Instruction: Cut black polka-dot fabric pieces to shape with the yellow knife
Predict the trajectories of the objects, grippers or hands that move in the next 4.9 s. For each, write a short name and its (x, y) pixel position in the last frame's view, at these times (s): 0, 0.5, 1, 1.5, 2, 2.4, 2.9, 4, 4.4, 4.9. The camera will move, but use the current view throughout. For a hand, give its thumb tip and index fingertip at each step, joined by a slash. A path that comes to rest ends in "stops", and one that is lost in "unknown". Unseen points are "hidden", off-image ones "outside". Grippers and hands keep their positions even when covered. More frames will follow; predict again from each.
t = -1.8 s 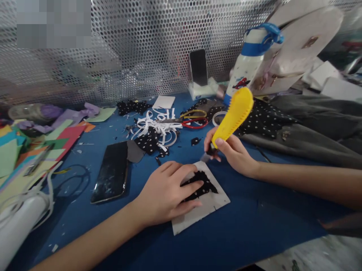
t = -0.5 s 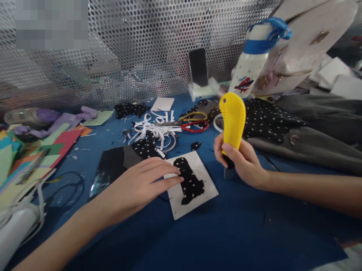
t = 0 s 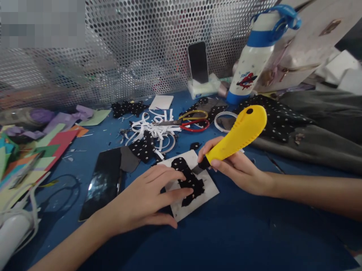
yellow utility knife: (236, 137) (256, 128) (233, 125) (234, 124) (232, 128) (230, 132) (237, 126) (243, 131) (249, 143) (254, 132)
left hand: (179, 224)/(191, 191) (196, 228)/(202, 204) (199, 241)/(202, 198) (195, 240)/(203, 199) (193, 238)/(204, 197) (193, 234)/(204, 198) (194, 233)/(206, 198) (195, 232)/(203, 196) stops
right hand: (210, 161)/(204, 157) (219, 159)/(212, 154) (218, 155)/(208, 152) (218, 156)/(208, 154) (214, 167)/(207, 163) (211, 172)/(205, 167) (215, 169)/(208, 164) (210, 177)/(207, 173) (207, 182)/(207, 180) (213, 177)/(207, 171)

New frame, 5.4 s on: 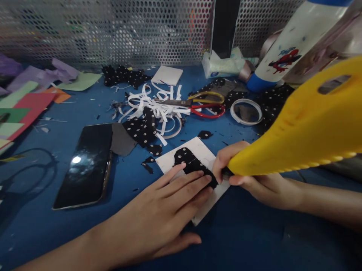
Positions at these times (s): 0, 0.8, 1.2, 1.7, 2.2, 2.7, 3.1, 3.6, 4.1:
yellow utility knife: (303, 128) (311, 104) (301, 103) (321, 104) (310, 103) (287, 103) (296, 110) (305, 106) (280, 109)
left hand: (199, 236)/(212, 194) (190, 230)/(212, 192) (193, 234)/(211, 194) (191, 229)/(211, 192) (192, 231)/(211, 193) (198, 233)/(212, 193) (199, 235)/(212, 193) (199, 232)/(212, 193) (200, 236)/(212, 194)
right hand: (224, 178)/(222, 178) (242, 162)/(229, 151) (238, 161)/(226, 152) (245, 164)/(231, 156) (247, 163)/(231, 155) (241, 156)/(228, 153) (230, 168)/(224, 167) (247, 163)/(233, 157) (240, 165)/(229, 162)

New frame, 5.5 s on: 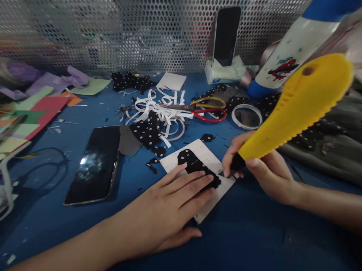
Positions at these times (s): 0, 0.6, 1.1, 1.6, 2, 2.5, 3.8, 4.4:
yellow utility knife: (295, 108) (298, 119) (300, 113) (290, 111) (281, 114) (303, 108) (289, 112) (304, 127)
right hand: (248, 160)/(236, 155) (237, 170)/(225, 162) (246, 162)/(232, 156) (245, 161)/(232, 158) (239, 165)/(227, 159) (250, 160)/(237, 156) (244, 162)/(232, 158) (247, 173)/(233, 165)

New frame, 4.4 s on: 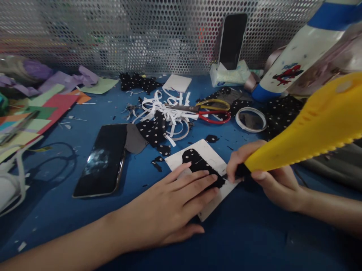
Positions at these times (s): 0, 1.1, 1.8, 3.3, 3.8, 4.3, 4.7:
yellow utility knife: (308, 129) (340, 131) (279, 127) (293, 130) (304, 135) (304, 134) (319, 132)
left hand: (205, 230)/(219, 194) (200, 225)/(217, 194) (192, 218)/(215, 195) (201, 228)/(213, 194) (202, 226)/(214, 194) (202, 238)/(215, 203) (204, 236)/(213, 201)
right hand: (251, 172)/(238, 165) (262, 166)/(248, 156) (258, 164)/(237, 155) (237, 173)/(229, 160) (232, 174)/(233, 167) (233, 174)/(235, 172) (238, 175)/(239, 172)

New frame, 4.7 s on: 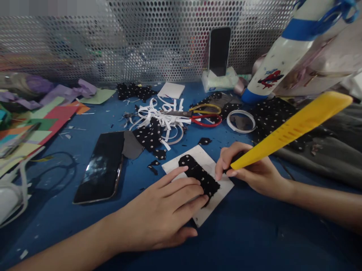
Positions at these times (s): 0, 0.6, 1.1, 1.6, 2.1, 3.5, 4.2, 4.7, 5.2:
yellow utility knife: (288, 131) (277, 136) (256, 141) (282, 122) (264, 139) (223, 157) (277, 137) (264, 163) (262, 140)
left hand: (199, 233)/(207, 201) (199, 234)/(209, 199) (199, 230)/(208, 199) (196, 226)/(211, 199) (197, 229)/(208, 200) (197, 224)/(207, 199) (192, 211)/(202, 196) (192, 211)/(203, 196) (189, 207)/(201, 194)
right hand: (226, 173)/(227, 170) (221, 175)/(220, 173) (214, 183)/(213, 181) (223, 166)/(225, 166) (218, 175)/(217, 174) (213, 187)/(208, 183) (216, 181)/(215, 180) (209, 186)/(207, 184) (212, 183)/(211, 182)

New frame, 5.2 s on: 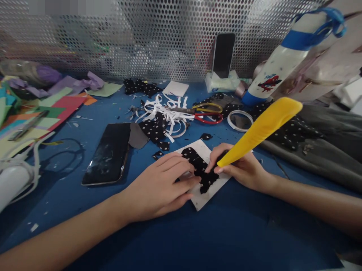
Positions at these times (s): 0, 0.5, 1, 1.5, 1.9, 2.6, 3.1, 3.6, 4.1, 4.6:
yellow utility knife: (259, 132) (225, 154) (250, 119) (256, 178) (254, 117) (237, 119) (241, 129) (253, 106) (241, 119) (248, 110)
left hand: (191, 192)/(201, 182) (191, 189)/(198, 181) (191, 192)/(203, 183) (190, 190)/(200, 181) (189, 188)/(201, 184) (189, 187)/(202, 182) (189, 187)/(203, 181) (189, 185)/(200, 181) (185, 186)/(197, 180) (178, 180)/(185, 181)
right hand: (212, 170)/(212, 170) (205, 180)/(202, 174) (211, 164)/(210, 163) (205, 187)/(203, 181) (211, 166)/(210, 166) (208, 169)/(207, 167) (207, 170)/(207, 168) (216, 152)/(215, 153) (210, 162)/(210, 162) (222, 146)/(218, 149)

